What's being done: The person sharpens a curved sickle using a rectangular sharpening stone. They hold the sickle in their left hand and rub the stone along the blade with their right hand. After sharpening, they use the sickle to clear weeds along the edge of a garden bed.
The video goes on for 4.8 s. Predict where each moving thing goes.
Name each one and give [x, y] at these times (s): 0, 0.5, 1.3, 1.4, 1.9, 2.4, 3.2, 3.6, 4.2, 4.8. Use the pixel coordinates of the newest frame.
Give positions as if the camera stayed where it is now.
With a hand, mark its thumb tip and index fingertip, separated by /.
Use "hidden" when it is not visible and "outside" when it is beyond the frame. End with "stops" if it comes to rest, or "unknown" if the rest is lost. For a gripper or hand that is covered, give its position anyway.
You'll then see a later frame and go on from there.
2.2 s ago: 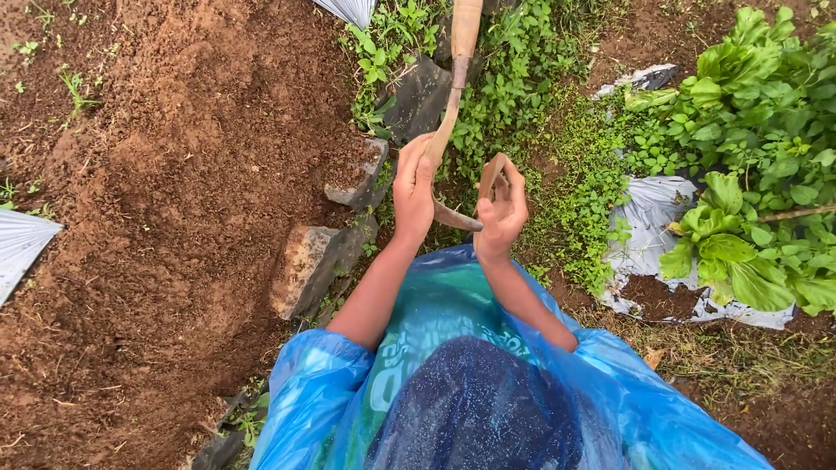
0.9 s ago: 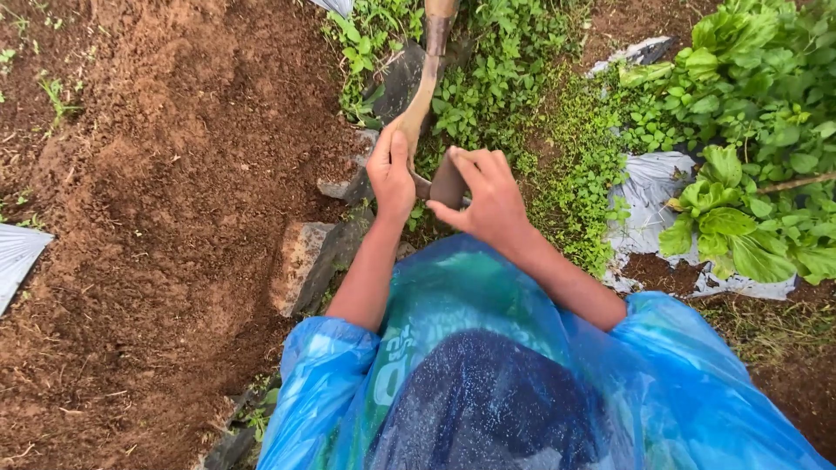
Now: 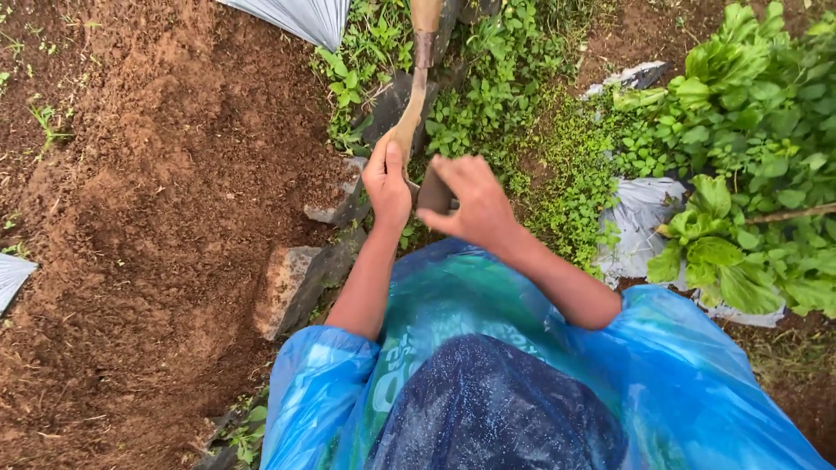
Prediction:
curved sickle with wooden handle: [411, 116] [442, 53] [456, 23] [455, 23] [449, 27] [440, 39] [443, 53] [447, 54] [436, 64] [431, 66]
rectangular sharpening stone: [435, 189] [471, 140] [489, 107] [489, 95] [489, 100] [525, 53] [510, 103] [493, 139] [496, 111] [523, 90]
left hand: [389, 149]/[397, 127] [423, 85]/[431, 66] [442, 59]/[445, 41] [439, 54]/[443, 34] [436, 63]/[440, 43] [428, 70]/[430, 49] [430, 85]/[434, 65] [432, 86]/[438, 65] [424, 96]/[428, 75] [419, 95]/[421, 75]
right hand: [421, 211]/[433, 164] [460, 162]/[465, 113] [484, 134]/[481, 90] [486, 122]/[485, 77] [486, 128]/[484, 87] [518, 82]/[525, 24] [501, 133]/[510, 76] [488, 168]/[489, 117] [486, 141]/[494, 83] [512, 114]/[526, 61]

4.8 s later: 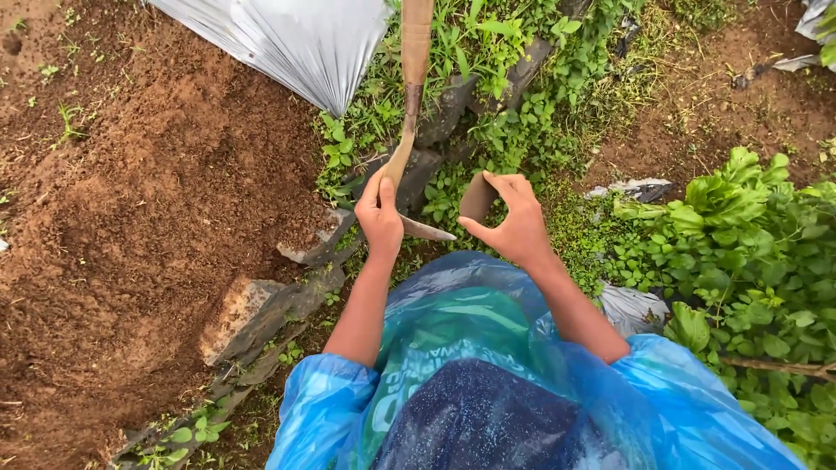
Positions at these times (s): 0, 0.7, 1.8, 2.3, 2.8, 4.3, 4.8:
curved sickle with wooden handle: [400, 157] [402, 157] [403, 149] [404, 152] [392, 157] [388, 157] [383, 159]
rectangular sharpening stone: [477, 198] [464, 216] [451, 225] [450, 223] [437, 231] [421, 236] [462, 191]
right hand: [462, 218]/[485, 174] [453, 237]/[468, 192] [438, 248]/[451, 201] [439, 248]/[451, 202] [428, 255]/[436, 209] [408, 261]/[414, 211] [447, 214]/[466, 173]

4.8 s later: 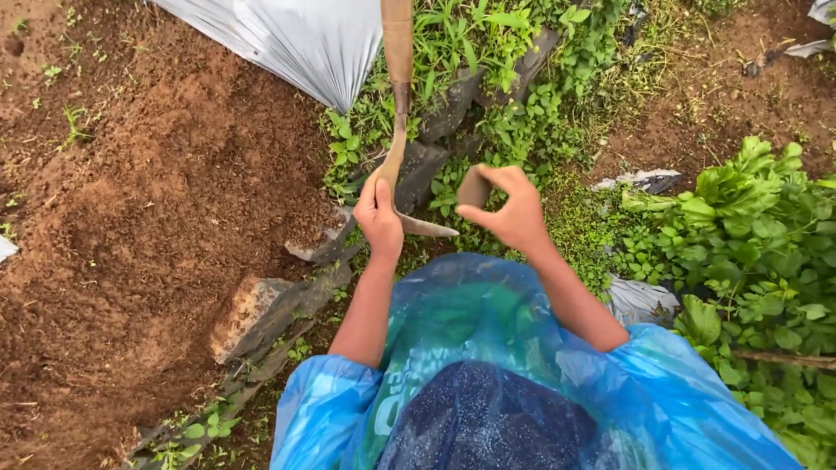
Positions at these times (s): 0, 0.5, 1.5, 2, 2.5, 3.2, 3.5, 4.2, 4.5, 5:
curved sickle with wooden handle: [393, 158] [401, 153] [408, 150] [399, 149] [402, 145] [403, 148] [402, 148] [399, 156] stops
rectangular sharpening stone: [474, 189] [456, 227] [455, 237] [465, 229] [456, 238] [468, 218] [458, 235] [462, 218] [447, 231] [445, 224]
right hand: [459, 214]/[478, 171] [446, 250]/[457, 203] [445, 260]/[454, 214] [456, 256]/[467, 206] [446, 260]/[455, 213] [453, 239]/[470, 196] [445, 256]/[457, 211] [449, 236]/[466, 195] [434, 254]/[446, 208] [432, 246]/[446, 199]

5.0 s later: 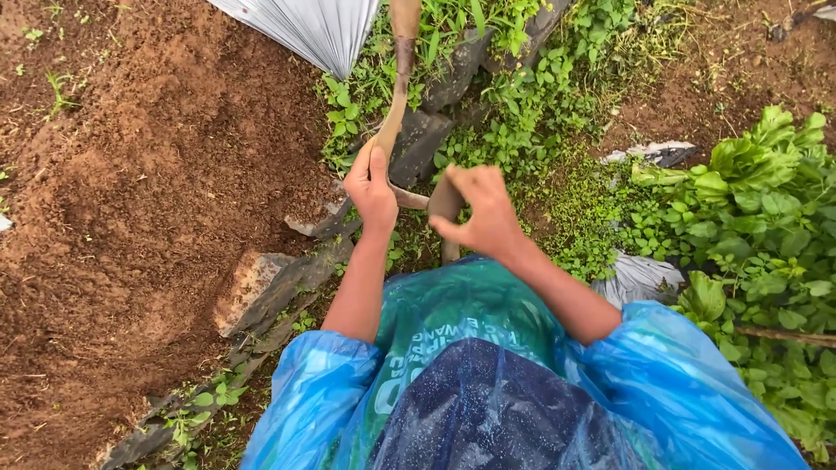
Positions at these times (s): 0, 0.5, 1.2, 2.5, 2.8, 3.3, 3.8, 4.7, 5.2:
curved sickle with wooden handle: [391, 127] [405, 114] [415, 101] [357, 117] [342, 126] [333, 138] [324, 151] stops
rectangular sharpening stone: [445, 198] [456, 176] [463, 168] [401, 168] [386, 175] [372, 184] [359, 206] [356, 227] [356, 225]
left hand: [374, 150]/[384, 131] [385, 137]/[394, 118] [401, 128]/[407, 110] [345, 145]/[351, 126] [330, 155]/[337, 136] [321, 169]/[327, 149] [313, 180]/[319, 161] [315, 187]/[321, 170] [311, 183]/[316, 164]
right hand: [431, 221]/[446, 171] [443, 198]/[458, 152] [450, 195]/[459, 145] [394, 197]/[396, 144] [379, 202]/[381, 148] [367, 210]/[365, 158] [355, 234]/[350, 182] [355, 255]/[343, 202] [356, 253]/[342, 202]

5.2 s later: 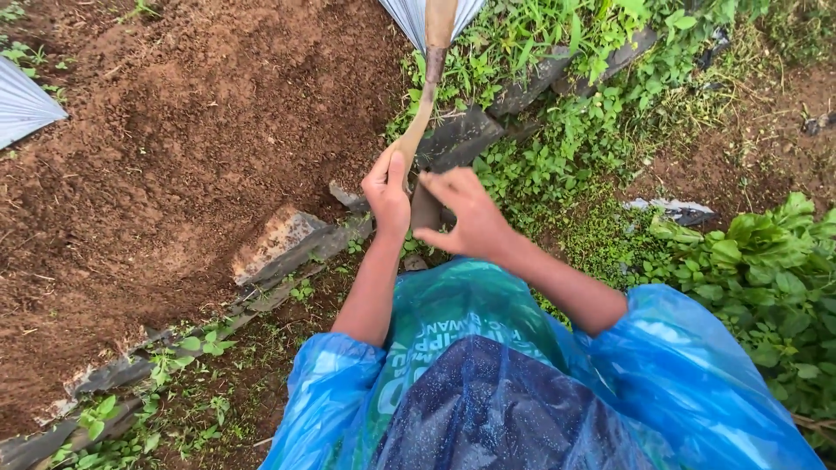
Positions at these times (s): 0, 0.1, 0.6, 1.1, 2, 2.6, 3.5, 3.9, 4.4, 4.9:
curved sickle with wooden handle: [414, 132] [412, 134] [411, 133] [408, 133] [399, 122] [401, 121] [396, 124] [402, 122] [398, 121] [394, 123]
rectangular sharpening stone: [426, 206] [426, 203] [428, 202] [424, 207] [422, 188] [419, 208] [435, 178] [426, 215] stops
left hand: [392, 155]/[402, 138] [392, 155]/[402, 139] [394, 156]/[404, 140] [391, 155]/[399, 139] [382, 146]/[390, 127] [382, 143]/[388, 126] [380, 145]/[390, 126] [382, 145]/[392, 127] [378, 147]/[388, 131] [374, 147]/[384, 130]
right hand: [417, 234]/[419, 180] [419, 230]/[420, 179] [418, 230]/[420, 177] [416, 233]/[419, 180] [409, 215]/[418, 162] [410, 235]/[414, 184] [424, 199]/[436, 150] [416, 240]/[421, 189] [415, 239]/[421, 188] [420, 239]/[427, 191]

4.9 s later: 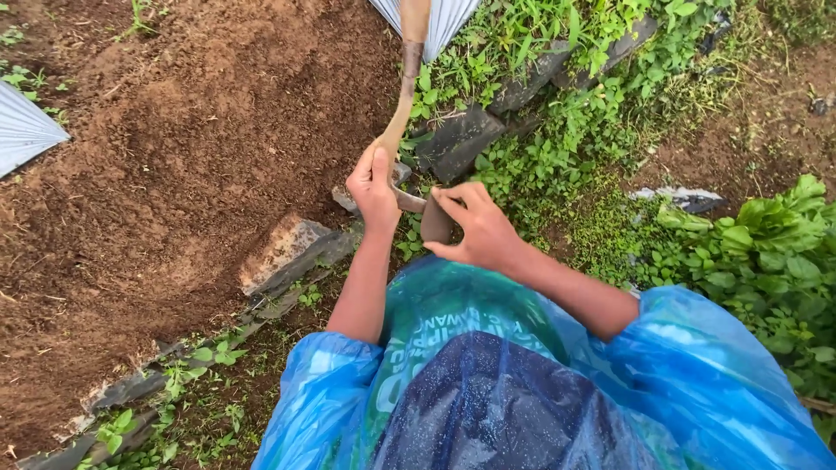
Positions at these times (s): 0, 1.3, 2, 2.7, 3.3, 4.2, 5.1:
curved sickle with wooden handle: [396, 127] [421, 119] [497, 67] [519, 53] [519, 49] [522, 57] [472, 58]
rectangular sharpening stone: [438, 218] [487, 208] [535, 152] [558, 109] [554, 126] [559, 103] [522, 122]
left hand: [377, 152]/[386, 134] [403, 141]/[410, 122] [474, 95]/[485, 74] [503, 78]/[508, 61] [505, 82]/[506, 67] [508, 82]/[511, 64] [466, 87]/[460, 64]
right hand: [428, 243]/[433, 194] [478, 232]/[491, 178] [519, 177]/[539, 126] [546, 131]/[560, 80] [547, 154]/[547, 101] [551, 126]/[558, 76] [515, 144]/[512, 96]

